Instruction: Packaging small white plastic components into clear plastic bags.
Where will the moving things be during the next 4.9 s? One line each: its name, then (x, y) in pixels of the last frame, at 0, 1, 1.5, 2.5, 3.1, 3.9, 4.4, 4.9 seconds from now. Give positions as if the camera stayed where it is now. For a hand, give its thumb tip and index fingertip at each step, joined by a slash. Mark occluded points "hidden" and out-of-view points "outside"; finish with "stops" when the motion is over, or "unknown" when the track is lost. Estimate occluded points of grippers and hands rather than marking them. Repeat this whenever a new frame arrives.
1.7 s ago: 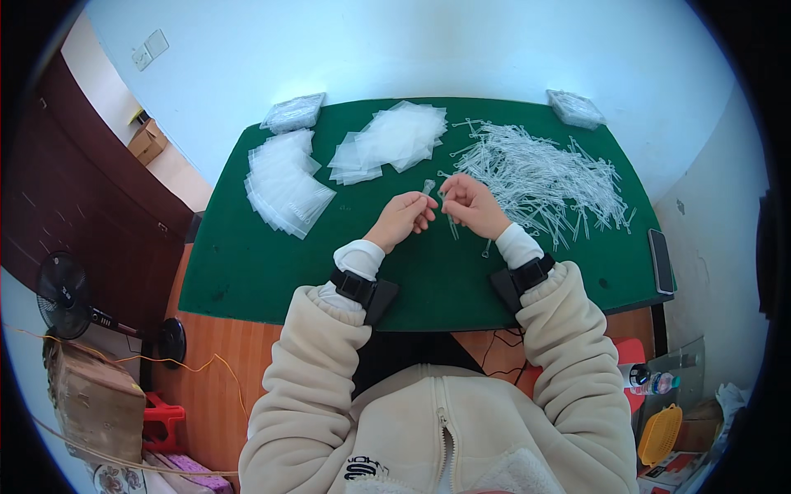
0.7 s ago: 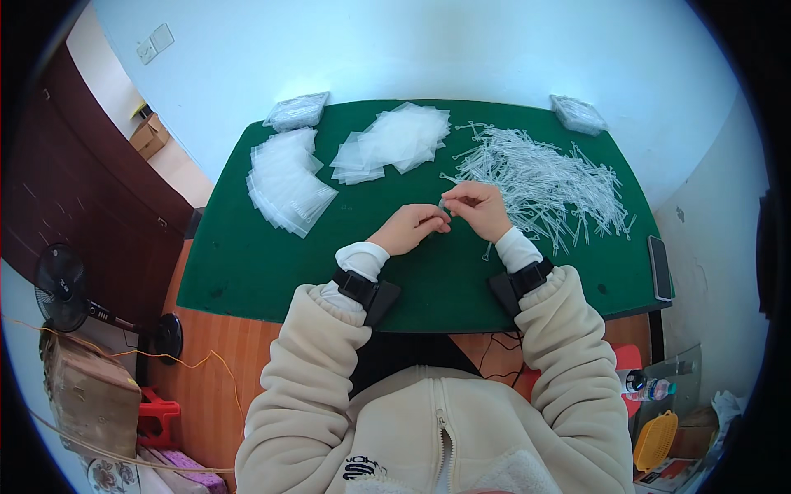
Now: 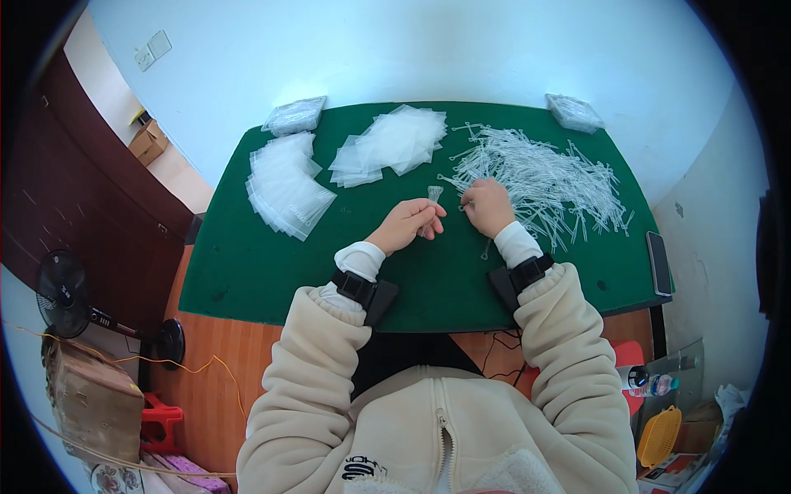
bundle of white plastic ties: (433, 201) (435, 204) (438, 208) (437, 212) (431, 207) (439, 211) stops
white plastic tie: (463, 205) (445, 202) (442, 203) hidden hidden hidden hidden hidden
white plastic tie: hidden hidden hidden (475, 220) (448, 206) (448, 210) hidden hidden
left hand: (433, 212)/(442, 217) (435, 210)/(444, 220) (440, 220)/(448, 225) (440, 223)/(445, 228) (436, 215)/(444, 220) (443, 221)/(452, 225) (443, 226)/(445, 227) (443, 229)/(440, 228)
right hand: (470, 205)/(466, 200) (449, 196)/(449, 190) (447, 200)/(444, 192) (486, 222)/(485, 213) (452, 212)/(443, 190) (452, 205)/(450, 200) (446, 215)/(446, 210) (443, 222)/(447, 218)

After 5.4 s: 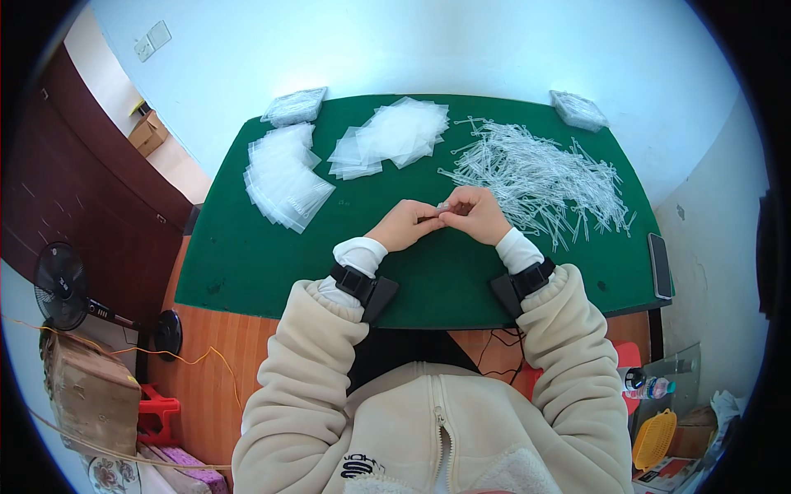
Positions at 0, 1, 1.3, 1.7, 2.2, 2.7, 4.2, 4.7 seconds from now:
bundle of white plastic ties: (441, 210) (418, 185) (422, 187) (421, 190) (440, 204) (444, 209) (423, 194) (439, 207)
white plastic tie: hidden (478, 206) (474, 206) (459, 206) (453, 205) (456, 210) hidden hidden
left hand: (442, 224)/(443, 222) (423, 192)/(430, 197) (425, 193)/(433, 201) (425, 195)/(434, 201) (441, 208)/(450, 216) (446, 220)/(453, 224) (429, 199)/(435, 203) (444, 216)/(451, 220)
right hand: (445, 217)/(448, 213) (487, 200)/(485, 201) (480, 205)/(481, 202) (461, 196)/(464, 193) (455, 194)/(454, 190) (454, 196)/(453, 188) stops

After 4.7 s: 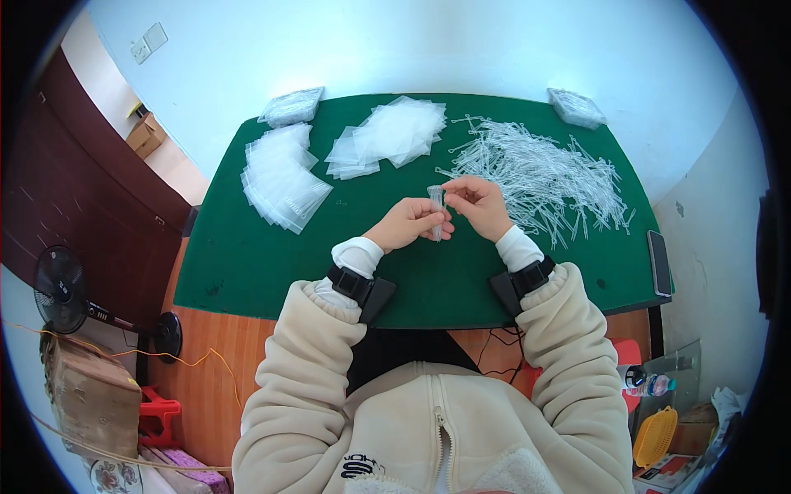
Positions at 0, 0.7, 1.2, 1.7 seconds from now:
bundle of white plastic ties: (436, 206) (437, 203) (423, 193) (419, 189)
left hand: (441, 215)/(449, 219) (438, 217)/(440, 215) (432, 206)/(435, 206) (425, 199)/(429, 198)
right hand: (448, 199)/(445, 188) (445, 205)/(447, 204) (465, 214)/(469, 204) (506, 211)/(511, 202)

